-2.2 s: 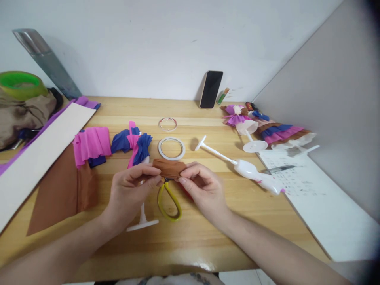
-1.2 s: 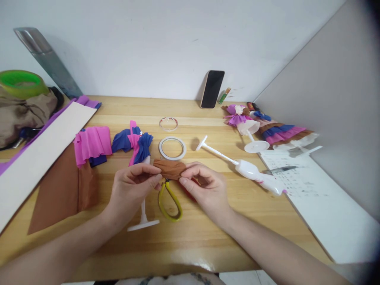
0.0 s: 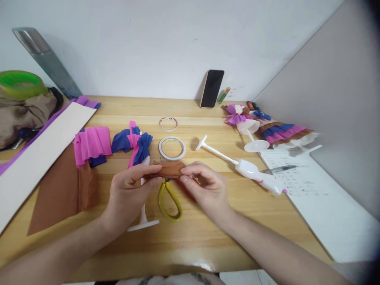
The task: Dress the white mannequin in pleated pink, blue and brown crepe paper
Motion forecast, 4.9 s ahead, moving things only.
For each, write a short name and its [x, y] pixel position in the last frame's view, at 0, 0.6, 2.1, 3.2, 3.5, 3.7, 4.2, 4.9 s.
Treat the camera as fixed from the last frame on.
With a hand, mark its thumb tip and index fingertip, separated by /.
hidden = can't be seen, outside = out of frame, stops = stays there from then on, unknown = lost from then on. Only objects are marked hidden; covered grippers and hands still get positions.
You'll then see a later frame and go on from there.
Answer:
left hand: [160, 178]/[160, 170] [168, 188]/[168, 166] [160, 175]/[165, 172] [164, 179]/[163, 176] [162, 178]/[162, 175] [163, 178]/[162, 175] [162, 178]/[162, 168] [157, 176]/[163, 175]

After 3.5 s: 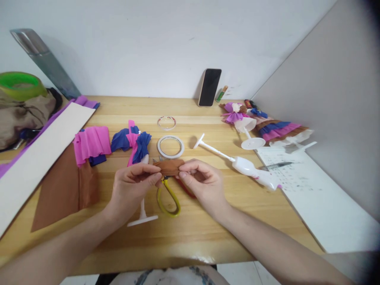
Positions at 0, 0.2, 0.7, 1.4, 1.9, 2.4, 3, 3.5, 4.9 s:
left hand: [160, 176]/[160, 172] [161, 176]/[160, 172] [160, 176]/[160, 166] [155, 174]/[161, 172] [155, 174]/[158, 172] [158, 179]/[158, 178] [159, 180]/[160, 180] [161, 179]/[159, 178] [165, 187]/[164, 171]
right hand: [180, 174]/[181, 172] [179, 174]/[180, 172] [181, 174]/[178, 170] [180, 171]/[175, 173] [180, 174]/[180, 177] [181, 177]/[184, 183] [182, 178]/[184, 183] [180, 177]/[177, 174] [178, 181]/[180, 184]

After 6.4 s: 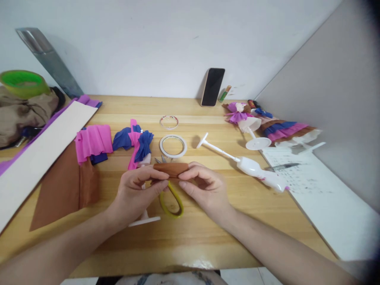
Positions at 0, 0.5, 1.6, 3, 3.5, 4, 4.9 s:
left hand: [166, 183]/[168, 180] [169, 182]/[169, 177] [165, 178]/[162, 174] [162, 176]/[164, 168] [161, 175]/[168, 172] [159, 172]/[165, 173] [163, 176]/[163, 174]
right hand: [180, 181]/[181, 182] [180, 180]/[183, 179] [180, 177]/[185, 176] [181, 175]/[184, 176] [183, 173]/[178, 167] [183, 172]/[177, 173] [183, 176]/[187, 179]

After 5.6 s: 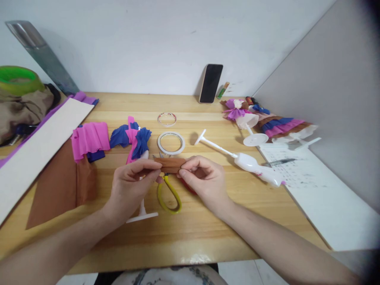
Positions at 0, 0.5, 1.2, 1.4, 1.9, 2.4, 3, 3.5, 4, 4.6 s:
right hand: [179, 171]/[183, 173] [180, 171]/[178, 170] [180, 169]/[175, 170] [179, 169]/[178, 170] [180, 171]/[180, 173] [179, 172]/[181, 175] [181, 173]/[184, 178] [179, 171]/[180, 172] [180, 169]/[175, 163] [179, 169]/[175, 169]

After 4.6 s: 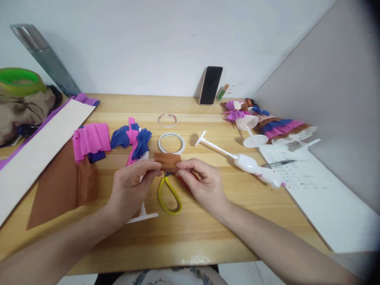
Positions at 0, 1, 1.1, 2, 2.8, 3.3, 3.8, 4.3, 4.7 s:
left hand: [157, 168]/[162, 169] [161, 172]/[161, 171] [161, 172]/[161, 170] [168, 182]/[165, 176] [167, 181]/[167, 178] [164, 177]/[165, 172] stops
right hand: [180, 170]/[176, 170] [179, 172]/[181, 174] [179, 172]/[181, 174] [178, 177]/[176, 179] [174, 181]/[176, 183] [178, 174]/[179, 173] [176, 175]/[180, 175] stops

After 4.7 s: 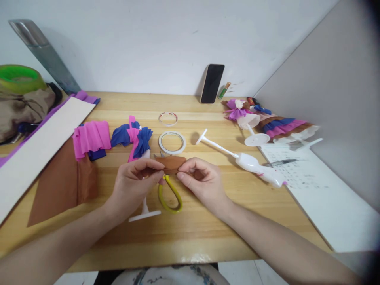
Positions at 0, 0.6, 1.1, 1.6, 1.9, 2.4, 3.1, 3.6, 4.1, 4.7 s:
left hand: [165, 174]/[163, 171] [166, 176]/[164, 173] [167, 177]/[163, 174] [164, 175]/[165, 172] [161, 172]/[169, 170] [160, 170]/[168, 167] [158, 168]/[169, 166] [158, 167]/[166, 170] [161, 170]/[161, 169] [162, 173]/[163, 158]
right hand: [179, 174]/[181, 175] [179, 173]/[183, 177] [177, 175]/[185, 179] [179, 174]/[184, 178] [179, 172]/[175, 170] [179, 170]/[175, 169] [180, 170]/[174, 166] [179, 170]/[174, 171] [178, 171]/[182, 172] [179, 172]/[184, 171]

